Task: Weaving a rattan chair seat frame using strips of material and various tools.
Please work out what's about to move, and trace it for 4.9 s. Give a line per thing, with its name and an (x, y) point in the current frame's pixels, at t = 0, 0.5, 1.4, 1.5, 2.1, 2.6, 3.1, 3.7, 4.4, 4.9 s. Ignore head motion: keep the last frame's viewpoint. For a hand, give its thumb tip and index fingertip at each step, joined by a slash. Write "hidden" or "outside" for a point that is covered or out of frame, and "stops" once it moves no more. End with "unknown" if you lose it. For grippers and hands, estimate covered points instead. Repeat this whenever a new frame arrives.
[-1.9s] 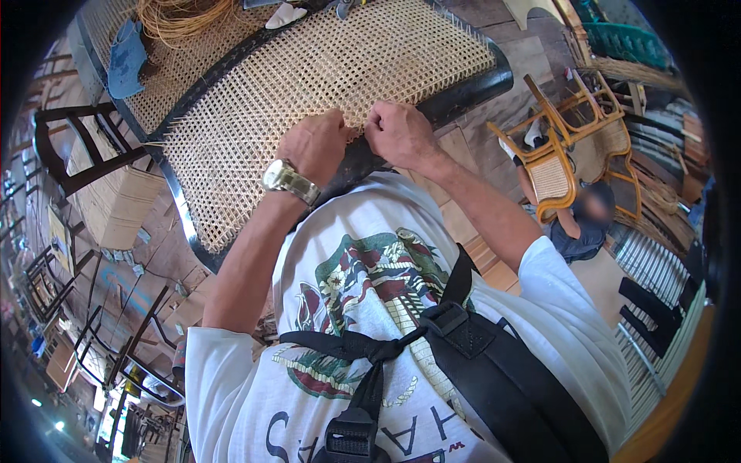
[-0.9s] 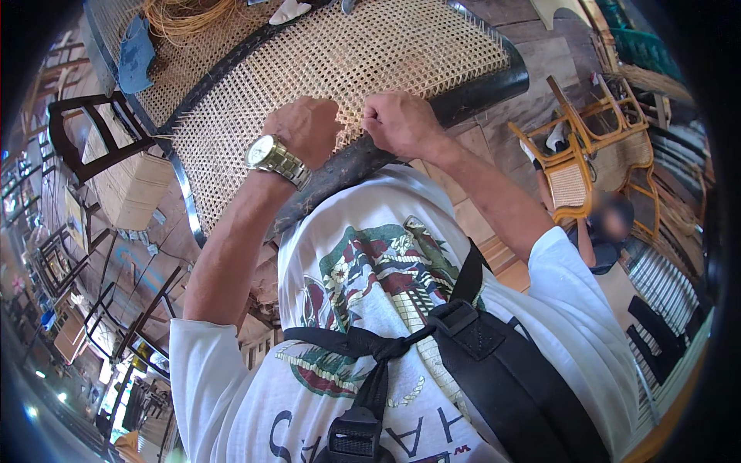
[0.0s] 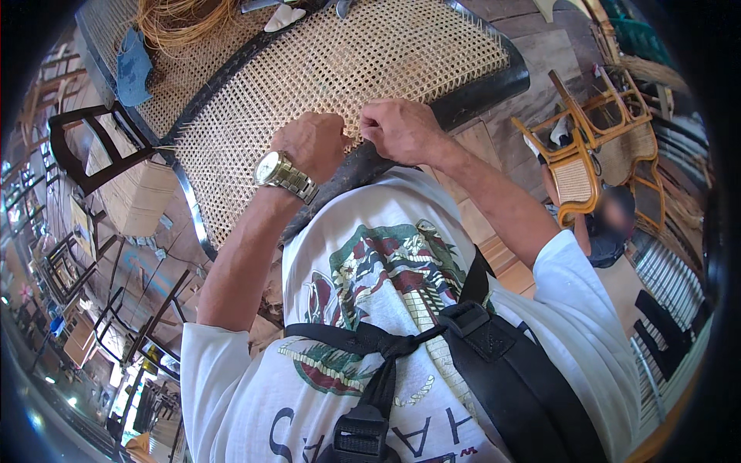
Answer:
long thin rattan strip: (353, 127) (357, 115) (360, 119) (360, 120) (356, 129) (379, 123) (368, 132) (365, 135) (364, 133) (356, 129)
small flat metal weaving tool: hidden hidden (345, 118) (346, 120) hidden hidden (354, 137) (354, 140) (353, 143) (326, 148)
left hand: (348, 140)/(331, 139) (345, 120)/(332, 117) (354, 129)/(341, 128) (355, 130)/(342, 127) (348, 132)/(330, 131) (352, 137)/(333, 140) (355, 139)/(339, 143) (346, 144)/(336, 141) (347, 148)/(340, 150) (323, 156)/(317, 153)
right hand: (369, 129)/(373, 127) (374, 131)/(376, 128) (373, 134)/(378, 131) (374, 131)/(378, 129) (371, 132)/(376, 128) (398, 112)/(404, 112) (380, 131)/(386, 131) (375, 135)/(380, 132) (370, 131)/(378, 129) (367, 133)/(370, 127)

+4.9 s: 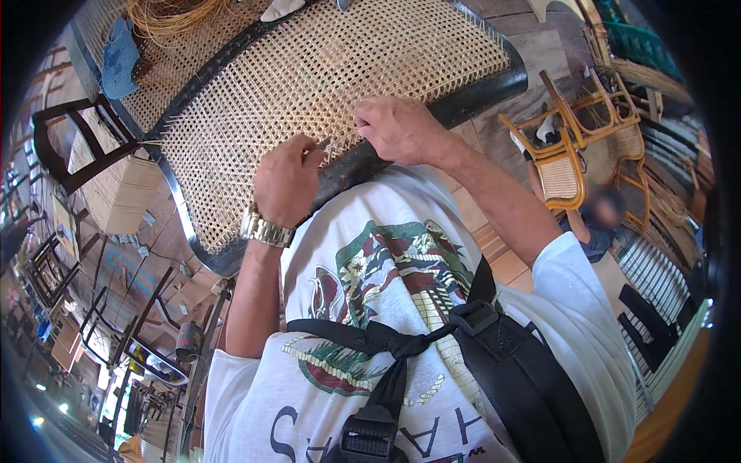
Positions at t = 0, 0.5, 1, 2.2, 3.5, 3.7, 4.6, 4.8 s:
long thin rattan strip: (353, 126) (355, 127) (354, 128) (350, 124) (359, 126) (356, 126) (309, 114) (283, 111)
small flat metal weaving tool: (322, 145) (337, 145) (339, 141) (342, 123) (337, 135) (315, 130) (206, 113) (182, 112)
left hand: (319, 154)/(312, 149) (334, 146)/(324, 146) (338, 141)/(326, 143) (350, 133)/(326, 145) (327, 131)/(319, 131) (333, 128)/(323, 131) (253, 103)/(236, 105) (199, 103)/(176, 112)
right hand: (364, 130)/(368, 124) (366, 125)/(371, 120) (368, 126)/(368, 122) (360, 131)/(363, 122) (372, 119)/(378, 116) (369, 121)/(375, 119) (370, 125)/(372, 121) (336, 117)/(341, 105)

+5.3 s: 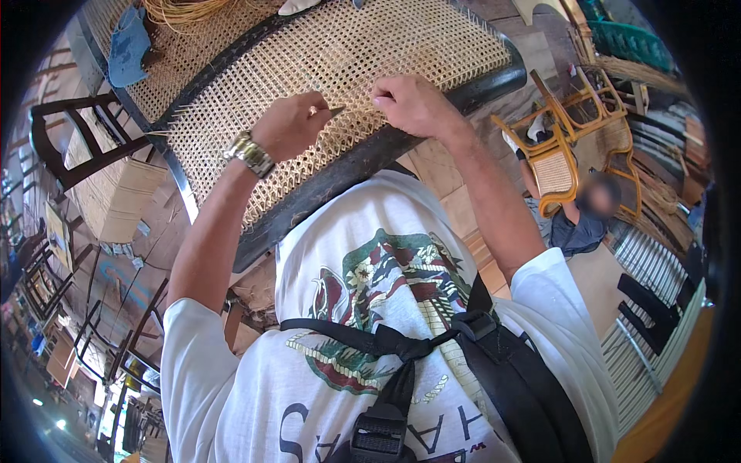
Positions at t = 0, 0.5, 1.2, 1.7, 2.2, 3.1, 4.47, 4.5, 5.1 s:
long thin rattan strip: (361, 108) (369, 106) (361, 111) (320, 111) (394, 127) (315, 109) (362, 116) (366, 115) (327, 126)
small flat metal weaving tool: (333, 112) (339, 115) (347, 118) (332, 110) (318, 104) hidden hidden hidden hidden
left hand: (328, 111)/(319, 118) (335, 111)/(324, 117) (351, 109)/(332, 133) (163, 110)/(142, 124) (332, 117)/(308, 117) (176, 112)/(161, 120) (149, 120)/(144, 126) (154, 117)/(148, 122) (144, 135)/(151, 136)
right hand: (376, 99)/(381, 98) (381, 99)/(386, 99) (366, 113)/(372, 110) (420, 114)/(427, 115) (478, 164)/(476, 173) (452, 97)/(460, 93) (434, 133)/(448, 151) (441, 137)/(454, 153) (420, 2)/outside

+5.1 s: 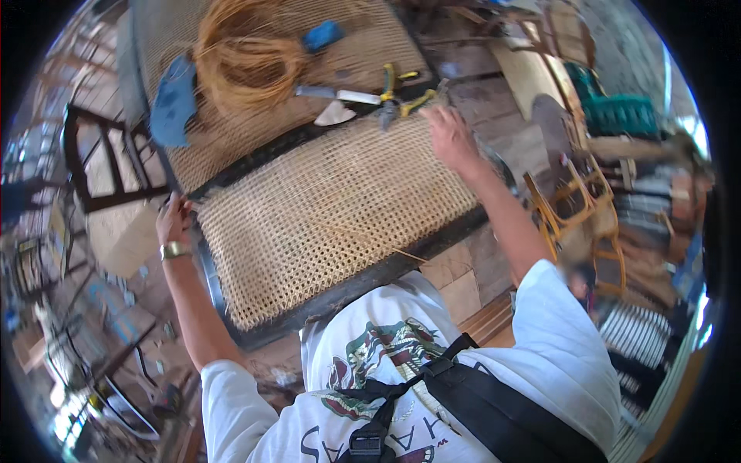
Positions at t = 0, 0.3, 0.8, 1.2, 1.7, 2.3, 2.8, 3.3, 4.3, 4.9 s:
yellow and green pruning shears: (393, 103) (393, 103) (409, 131) (261, 223) (263, 265) (258, 272) (273, 128) (285, 128) stops
long thin rattan strip: (342, 228) (334, 217) (321, 205) (257, 230) (240, 243) (254, 248) (289, 212) (283, 206) (340, 208) (404, 245)
small flat metal weaving tool: hidden (218, 230) (215, 210) (218, 242) (213, 266) (226, 268) hidden hidden hidden hidden
left hand: (177, 190)/(182, 193) (195, 194)/(196, 193) (203, 183)/(206, 181) (214, 204)/(224, 203) (212, 231)/(219, 227) (232, 238)/(239, 233) (181, 214)/(179, 215) (207, 181)/(204, 184) (187, 160)/(189, 165) (403, 292)/(405, 286)
right hand: (442, 127)/(434, 111) (430, 111)/(423, 102) (453, 147)/(438, 135) (323, 230)/(291, 210) (288, 271)/(267, 235) (275, 275)/(262, 242) (289, 145)/(272, 115) (305, 208)/(310, 203) (407, 190)/(403, 194) (405, 195)/(403, 188)

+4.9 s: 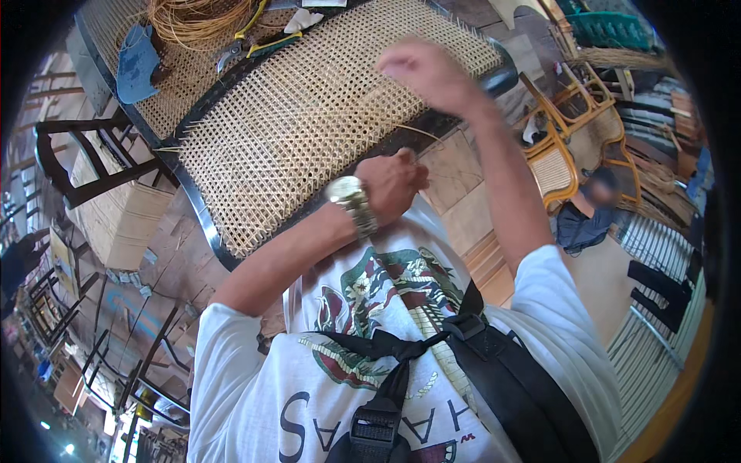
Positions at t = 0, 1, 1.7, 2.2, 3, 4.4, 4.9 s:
long thin rattan strip: (399, 127) (367, 124) (358, 123) (356, 123) (350, 127) (340, 116) (343, 119)
left hand: (411, 179)/(412, 173) (333, 127)/(326, 135) (344, 125)/(324, 134) (321, 126)/(313, 132) (335, 125)/(321, 142) (317, 125)/(309, 131) (334, 121)/(318, 145)
right hand: (385, 67)/(381, 63) (378, 109)/(379, 111) (365, 114)/(366, 110) (356, 113)/(364, 109) (352, 120)/(359, 117) (346, 110)/(353, 110) (344, 123)/(349, 116)

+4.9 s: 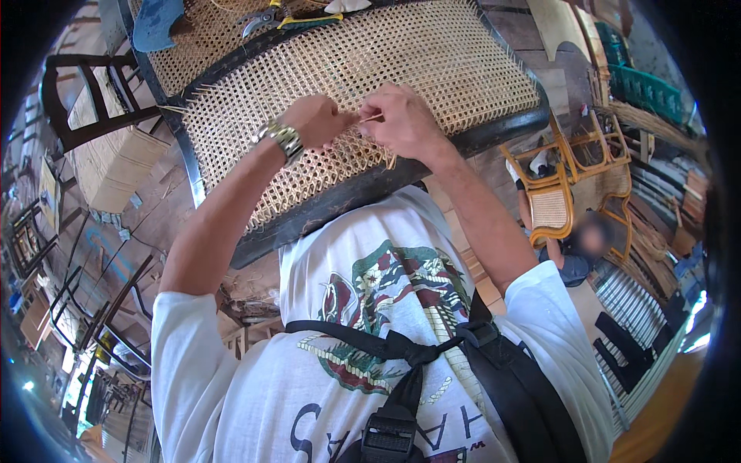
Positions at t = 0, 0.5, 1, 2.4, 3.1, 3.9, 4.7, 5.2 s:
long thin rattan strip: (366, 119) (375, 119) (407, 130) (382, 132) (339, 118) (390, 123) (374, 119) (358, 117)
small flat metal weaving tool: hidden hidden (339, 96) (345, 111) hidden hidden hidden hidden
left hand: (356, 118)/(333, 138) (235, 78)/(213, 81) (349, 115)/(321, 112) (353, 120)/(332, 120) (165, 111)/(155, 108) (351, 110)/(325, 107) (223, 226)/(213, 228) (299, 293)/(298, 297)
right hand: (367, 123)/(373, 117) (414, 127)/(416, 119) (442, 104)/(444, 105) (392, 140)/(393, 135) (485, 141)/(485, 144) (436, 139)/(452, 166) (396, 116)/(386, 94) (372, 121)/(381, 118)

